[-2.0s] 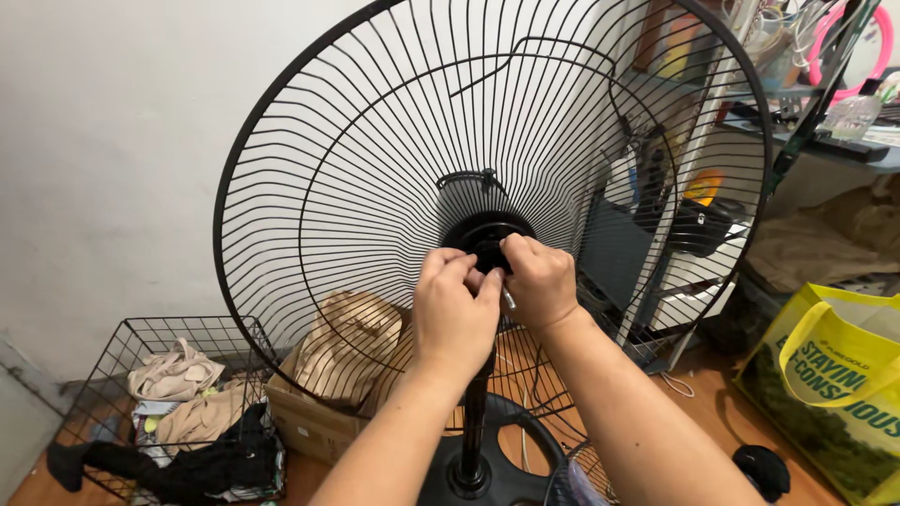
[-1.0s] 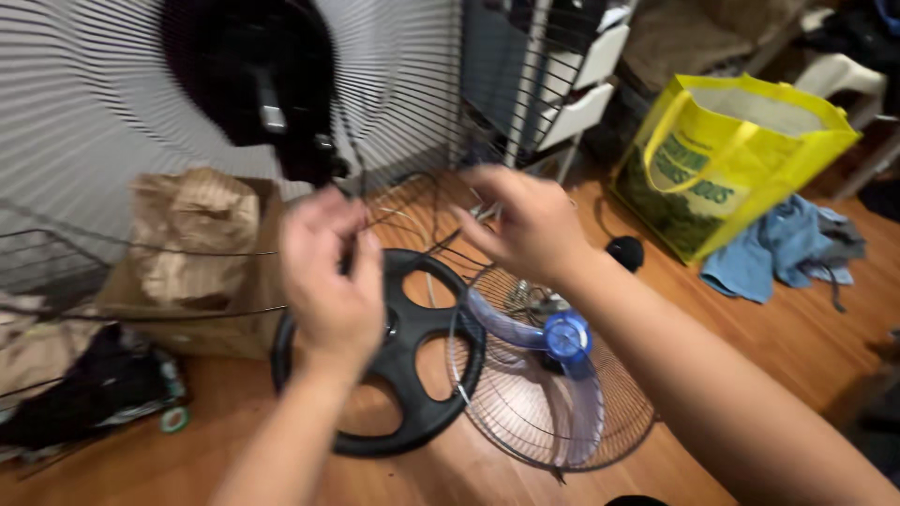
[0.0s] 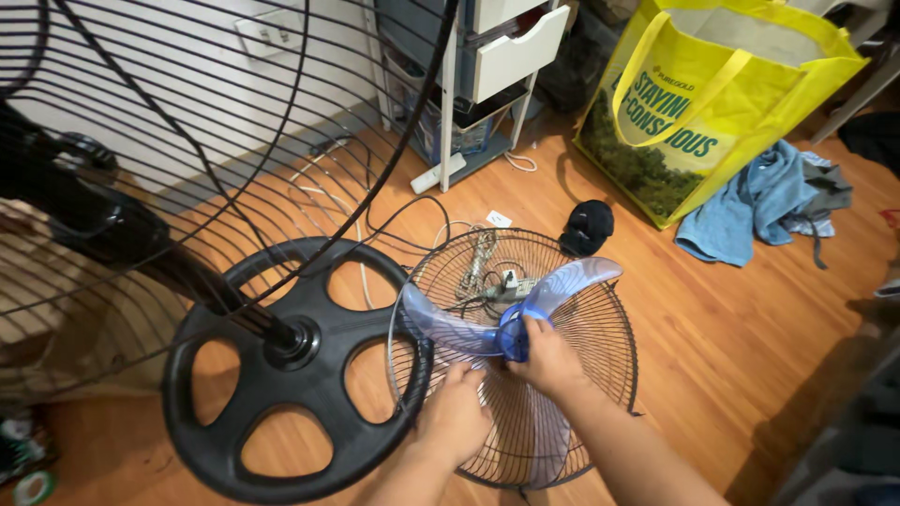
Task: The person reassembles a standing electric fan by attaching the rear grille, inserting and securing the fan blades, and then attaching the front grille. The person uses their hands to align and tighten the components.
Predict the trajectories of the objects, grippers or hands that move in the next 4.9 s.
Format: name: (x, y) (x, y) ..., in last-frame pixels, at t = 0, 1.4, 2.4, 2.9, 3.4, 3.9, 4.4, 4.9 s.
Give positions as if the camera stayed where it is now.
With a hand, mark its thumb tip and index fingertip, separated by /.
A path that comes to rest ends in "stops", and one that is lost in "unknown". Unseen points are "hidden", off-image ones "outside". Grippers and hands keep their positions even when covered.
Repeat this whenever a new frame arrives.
blue three-blade fan propeller: (520, 332) hidden hidden hidden hidden hidden hidden outside

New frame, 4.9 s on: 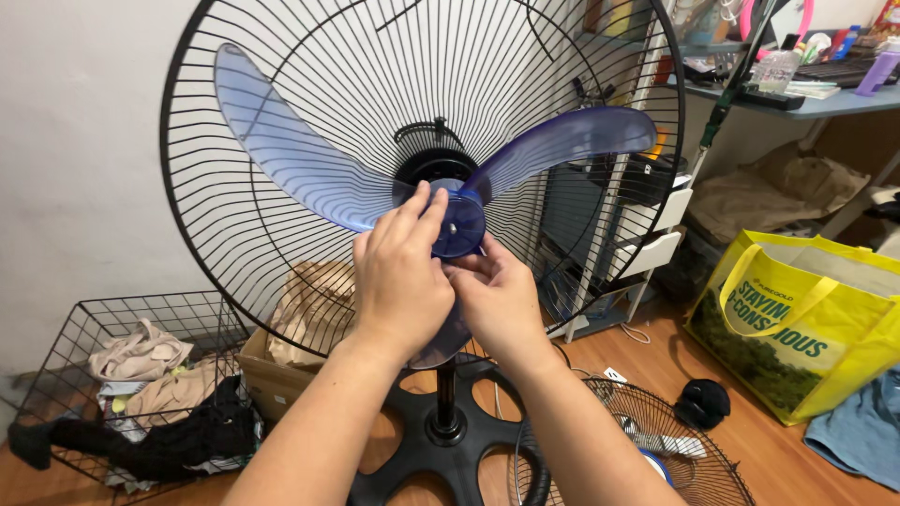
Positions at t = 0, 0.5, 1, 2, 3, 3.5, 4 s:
black round blade cap: (649, 468) (649, 468) (658, 458) (602, 336) (438, 232) stops
left hand: (437, 262)/(439, 189) (569, 399)/(579, 371) (635, 498)/(632, 462) (604, 387)/(577, 333) (426, 249)/(427, 240) (426, 239)/(435, 242) (417, 232)/(433, 233)
right hand: (448, 268)/(451, 229) (595, 361)/(586, 346) (669, 466)/(671, 459) (598, 354)/(615, 324) (445, 255)/(459, 217) stops

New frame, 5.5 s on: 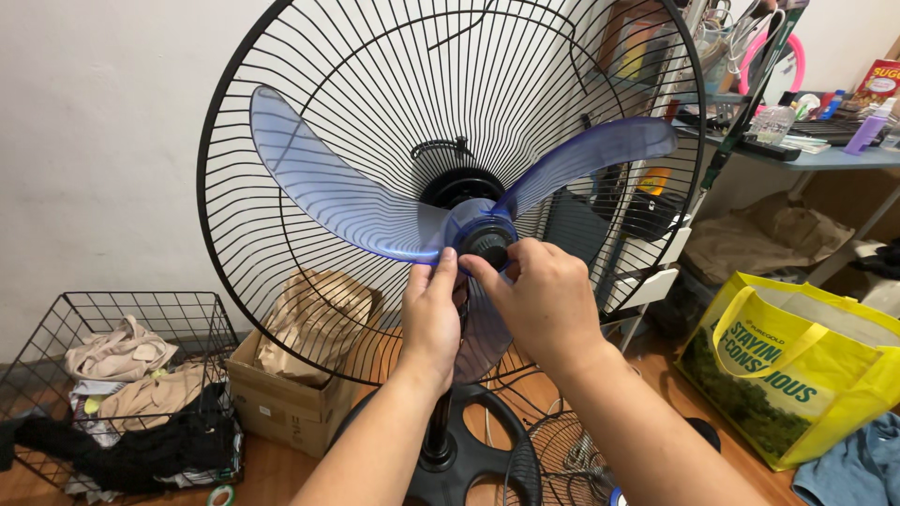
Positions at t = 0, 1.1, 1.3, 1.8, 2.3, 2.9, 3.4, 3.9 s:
left hand: (445, 253)/(463, 249) (433, 248)/(462, 256) stops
right hand: (468, 266)/(510, 263) (470, 300)/(455, 276) (473, 317)/(461, 301) (474, 309)/(477, 267) (484, 271)/(493, 239) (483, 272)/(490, 240) (477, 268)/(499, 235) (474, 270)/(506, 239)

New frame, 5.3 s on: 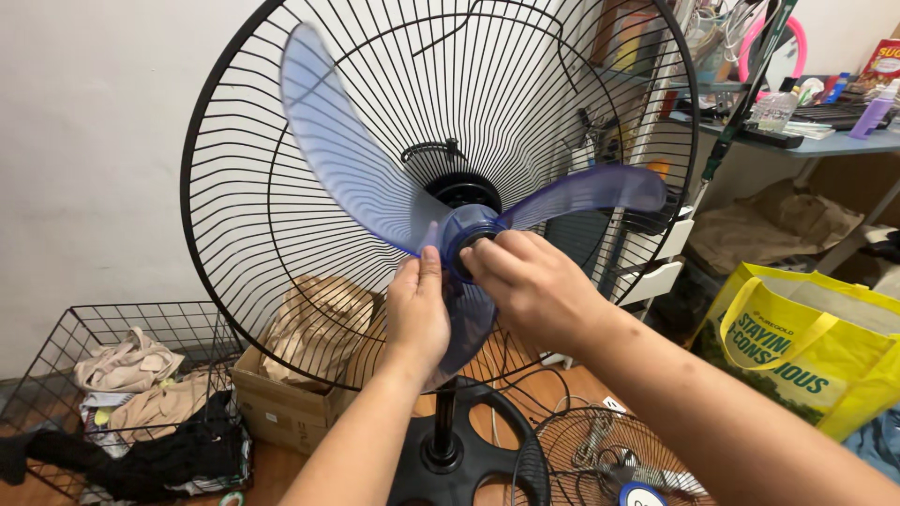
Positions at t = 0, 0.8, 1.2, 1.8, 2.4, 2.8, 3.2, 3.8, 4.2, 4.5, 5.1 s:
front fan grille with QC16 badge: (640, 498) (640, 498) (640, 498) (640, 498) (640, 498) (640, 498) (653, 501) (652, 501) outside outside (874, 454)
left hand: (429, 246)/(448, 258) (427, 246)/(446, 260) (431, 247)/(447, 272) (434, 247)/(446, 277) (477, 333)/(445, 312) (579, 478)/(560, 459) (554, 497)/(514, 478) (564, 495)/(528, 481) (571, 503)/(552, 473) outside/(548, 455) (707, 466)/(537, 382)
right hand: (483, 287)/(465, 249) (473, 247)/(483, 292) (471, 258)/(493, 295) (463, 278)/(510, 268) (594, 347)/(615, 363) (716, 476)/(721, 494) outside outside outside outside outside

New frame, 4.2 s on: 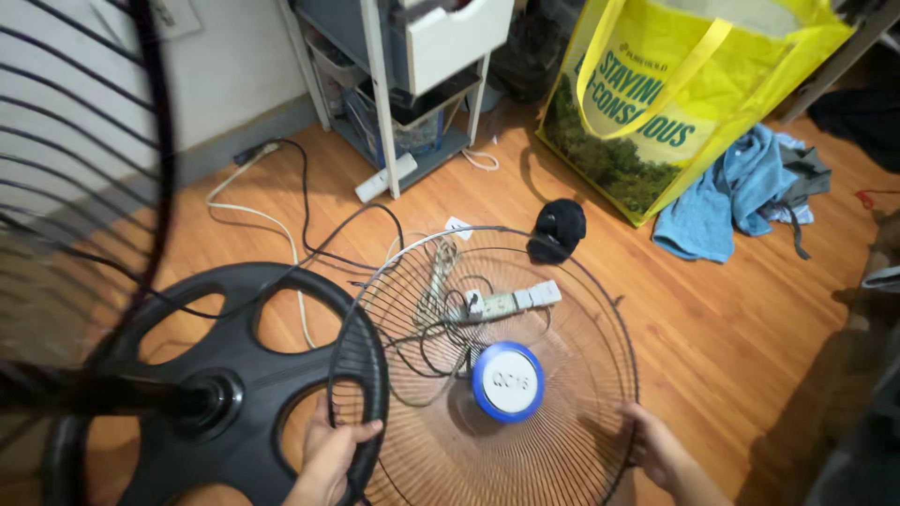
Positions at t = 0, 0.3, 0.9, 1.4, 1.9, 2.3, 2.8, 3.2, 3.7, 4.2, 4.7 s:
front fan grille with QC16 badge: (508, 382) (561, 387) outside hidden hidden hidden hidden hidden hidden hidden hidden
left hand: (378, 426)/(356, 388) (407, 433)/(333, 378) unknown
right hand: (621, 404)/(611, 417) (719, 389)/(680, 396) outside unknown

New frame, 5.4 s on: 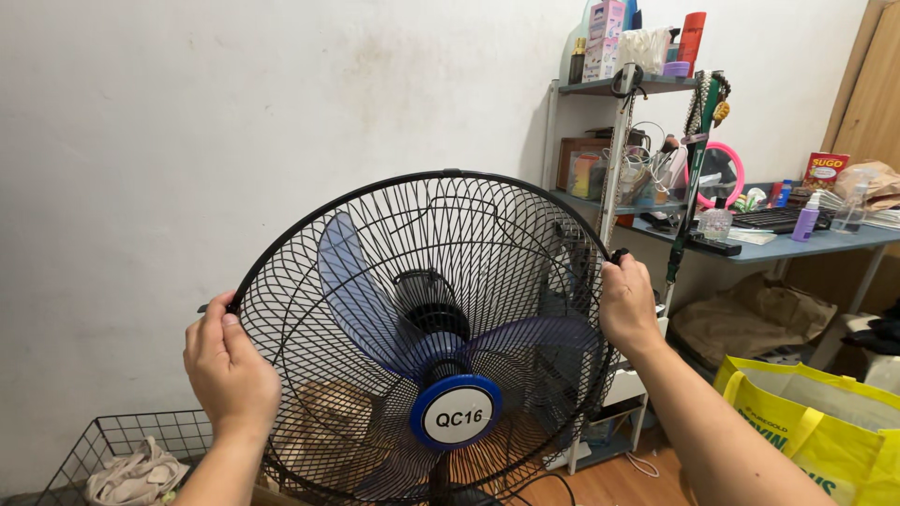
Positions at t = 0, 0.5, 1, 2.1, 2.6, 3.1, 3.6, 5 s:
front fan grille with QC16 badge: (457, 415) (456, 414) (457, 407) (469, 408) (472, 405) (485, 399) (484, 397) (480, 387)
left hand: (228, 318)/(234, 296) (229, 318)/(234, 296) (225, 309)/(202, 298) (228, 309)/(241, 288) (233, 318)/(237, 297) (283, 469)/(296, 458) (290, 464)/(301, 442) outside/(398, 479)
right hand: (609, 267)/(612, 270) (613, 264)/(609, 259) (606, 274)/(604, 265) (627, 266)/(616, 275) (628, 267)/(606, 267) (618, 267)/(599, 270) (616, 265)/(600, 270) (663, 331)/(650, 341)

